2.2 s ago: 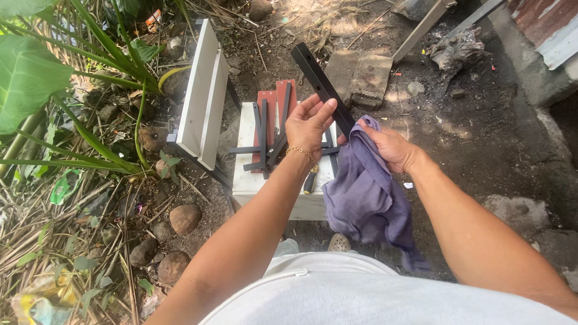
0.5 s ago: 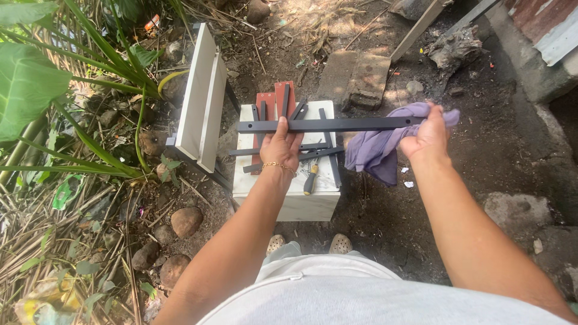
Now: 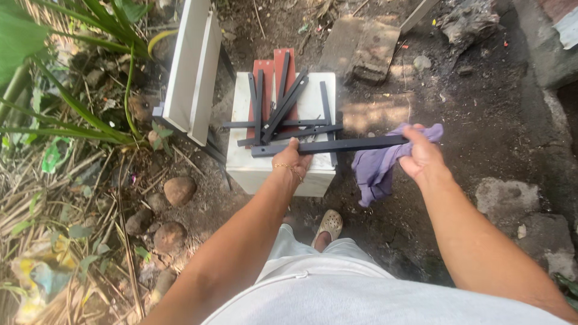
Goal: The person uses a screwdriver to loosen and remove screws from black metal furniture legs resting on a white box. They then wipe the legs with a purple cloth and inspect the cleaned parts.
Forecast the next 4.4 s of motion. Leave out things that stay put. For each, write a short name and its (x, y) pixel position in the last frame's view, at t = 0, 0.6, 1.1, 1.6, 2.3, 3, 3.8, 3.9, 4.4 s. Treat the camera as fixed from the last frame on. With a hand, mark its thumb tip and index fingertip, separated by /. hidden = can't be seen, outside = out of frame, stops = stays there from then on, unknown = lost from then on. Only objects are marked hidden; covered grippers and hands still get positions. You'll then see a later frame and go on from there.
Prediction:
purple cloth: (383, 164) (380, 170) (388, 163) (383, 171) (375, 171) (368, 170) (371, 174) (371, 174) (376, 174)
black square metal leg: (331, 145) (327, 155) (315, 132) (298, 130) (306, 141) stops
black square metal leg: (259, 106) (259, 106) (259, 106) (259, 106) (259, 106) (259, 106) (275, 96) (271, 94) (272, 79)
left hand: (292, 137)/(296, 141) (293, 155)/(288, 153) (285, 140)/(283, 144) (281, 140)/(275, 145) (280, 153)/(280, 157) (287, 150)/(287, 155) (267, 138)/(263, 141) (264, 137)/(265, 141) (268, 126)/(271, 122)
right hand: (411, 128)/(412, 126) (398, 151)/(402, 145) (418, 132)/(426, 129) (401, 152)/(402, 150) (388, 156)/(390, 152) (380, 154)/(381, 151) (383, 158)/(384, 155) (386, 158)/(386, 156) (397, 145)/(394, 146)

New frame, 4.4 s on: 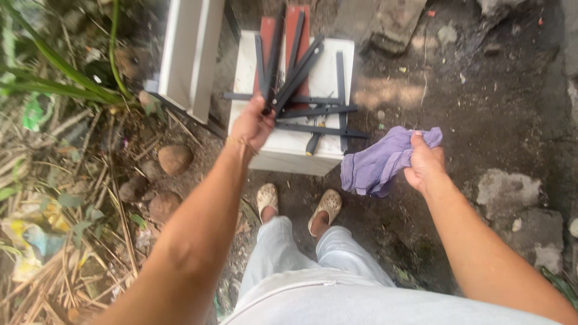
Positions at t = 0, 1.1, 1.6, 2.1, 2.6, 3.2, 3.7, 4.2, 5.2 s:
purple cloth: (384, 162) (458, 119) (472, 105) (452, 97) (398, 135) (478, 94) (462, 137) (351, 160) (493, 126)
black square metal leg: (274, 59) (576, 84) outside (568, 70) (506, 82) (457, 134) (428, 153) (437, 133) (419, 128)
left hand: (262, 99)/(265, 94) (432, 103)/(451, 103) (405, 77)/(407, 85) (413, 73)/(403, 103) (427, 103)/(416, 104) (406, 147)/(384, 162) (367, 142)/(353, 170) (393, 123)/(390, 136) (391, 72)/(387, 103)
right hand: (413, 131)/(408, 131) (558, 41)/(526, 42) (570, 30)/(549, 25) (541, 44)/(524, 41) (444, 67)/(438, 72) (545, 55)/(521, 53) (567, 101)/(544, 111) (408, 81)/(382, 103) (564, 84)/(539, 87)

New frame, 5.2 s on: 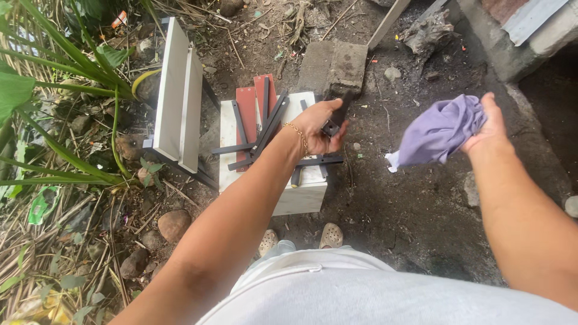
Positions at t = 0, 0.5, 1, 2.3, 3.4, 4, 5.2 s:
purple cloth: (441, 131) (343, 133) (365, 112) (402, 129) (354, 116) (361, 138) (352, 113)
black square metal leg: (338, 116) (336, 133) (373, 157) (335, 102) (320, 93) (325, 53) (311, 88)
left hand: (341, 101)/(343, 122) (339, 109)/(349, 113) (379, 131)/(376, 151) (252, 101)/(267, 102) (245, 120)/(261, 118) (264, 111)/(274, 106) (299, 70)/(314, 95)
right hand: (477, 90)/(462, 95) (340, 108)/(337, 94) (374, 97)/(367, 105) (437, 113)/(432, 99) (386, 52)/(377, 58) (372, 70)/(367, 86) (363, 81)/(358, 71)

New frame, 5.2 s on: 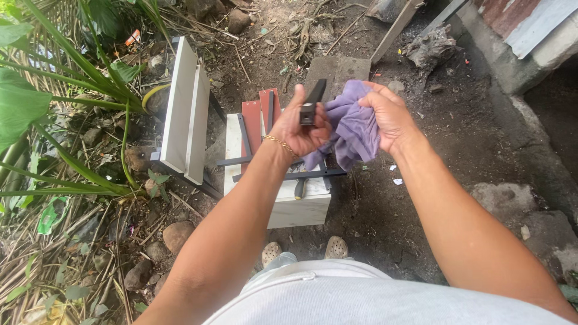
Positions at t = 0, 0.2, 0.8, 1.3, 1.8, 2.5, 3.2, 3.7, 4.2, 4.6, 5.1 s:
purple cloth: (352, 125) (347, 117) (321, 142) (308, 172) (340, 172) (331, 174) (321, 176) (336, 165) (386, 112) (410, 118) (336, 142)
black square metal leg: (312, 101) (306, 97) (297, 84) (282, 82) (293, 121) (281, 121) (285, 113) (335, 85) (391, 128) (408, 138) (379, 106)
left hand: (301, 85)/(315, 108) (300, 85)/(310, 101) (299, 87)/(313, 93) (295, 79)/(303, 85) (321, 117)/(329, 126) (299, 117)/(313, 133) (287, 102)/(304, 117) (327, 109)/(339, 122) (371, 169)/(365, 177) (372, 187)/(359, 190) (368, 141)/(359, 157)
right hand: (363, 95)/(357, 85) (356, 83)/(342, 84) (313, 113)/(325, 120) (314, 124)/(317, 103) (339, 138)/(345, 131) (331, 151)/(336, 142) (329, 139)/(323, 135) (341, 128)/(341, 113) (430, 68)/(428, 65) (474, 86)/(457, 84) (383, 112)/(375, 117)

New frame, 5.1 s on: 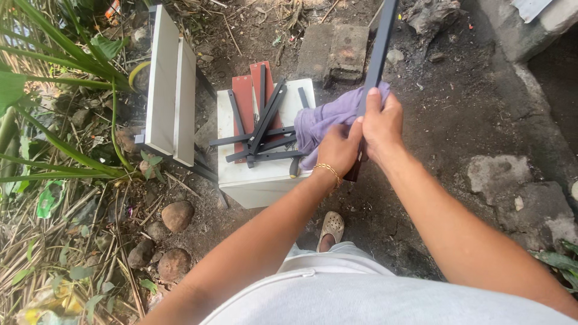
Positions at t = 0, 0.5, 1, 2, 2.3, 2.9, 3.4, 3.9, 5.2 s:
purple cloth: (327, 122) (323, 160) (327, 168) (312, 154) (315, 156) (309, 157) (313, 157) (318, 167) (112, 109)
black square metal leg: (373, 81) (332, 65) (308, 58) (280, 101) (277, 102) (263, 84) (264, 105) (270, 122) (237, 189)
left hand: (361, 121)/(352, 137) (332, 87)/(317, 99) (321, 64)/(326, 88) (295, 90)/(302, 87) (296, 92)/(304, 88) (282, 81)/(289, 83) (282, 103)/(287, 107) (275, 118)/(283, 126) (241, 185)/(244, 187)
right hand: (377, 88)/(369, 94) (338, 99)/(329, 100) (331, 91)/(318, 109) (305, 122)/(309, 105) (301, 117)/(306, 106) (304, 113)/(302, 104) (313, 137)/(298, 127) (314, 131)/(306, 128) (125, 133)/(116, 98)

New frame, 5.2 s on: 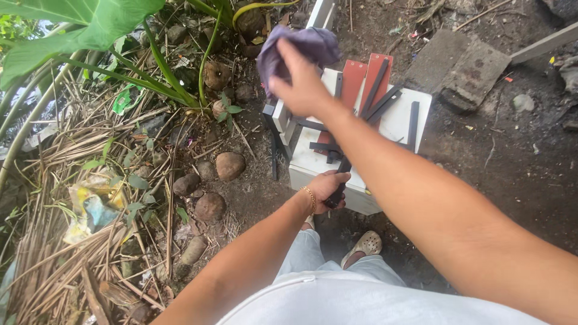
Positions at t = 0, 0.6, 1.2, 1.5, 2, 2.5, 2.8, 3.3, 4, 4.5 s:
purple cloth: (294, 56) (293, 87) stops
black square metal leg: (518, 221) (518, 221) (392, 165) (388, 172) (468, 192) outside outside outside (516, 178) (472, 162)
black square metal leg: (341, 176) (338, 135) (332, 124) (330, 126) (354, 126) (382, 148) hidden hidden hidden hidden
left hand: (350, 175)/(347, 177) (340, 164)/(336, 168) (332, 140)/(333, 144) (337, 139)/(337, 143) (366, 135)/(368, 139) (381, 133)/(385, 144) (382, 146)/(383, 161) (382, 140)/(386, 162) (373, 154)/(381, 161) (375, 151)/(378, 162)
right hand: (279, 80)/(287, 41) (389, 159)/(391, 158) (369, 161)/(363, 163) (370, 172)/(365, 175) (411, 158)/(407, 164) (433, 136)/(430, 143) (426, 141)/(423, 149) (414, 138)/(418, 146) (398, 139)/(402, 142) (397, 136)/(400, 143)

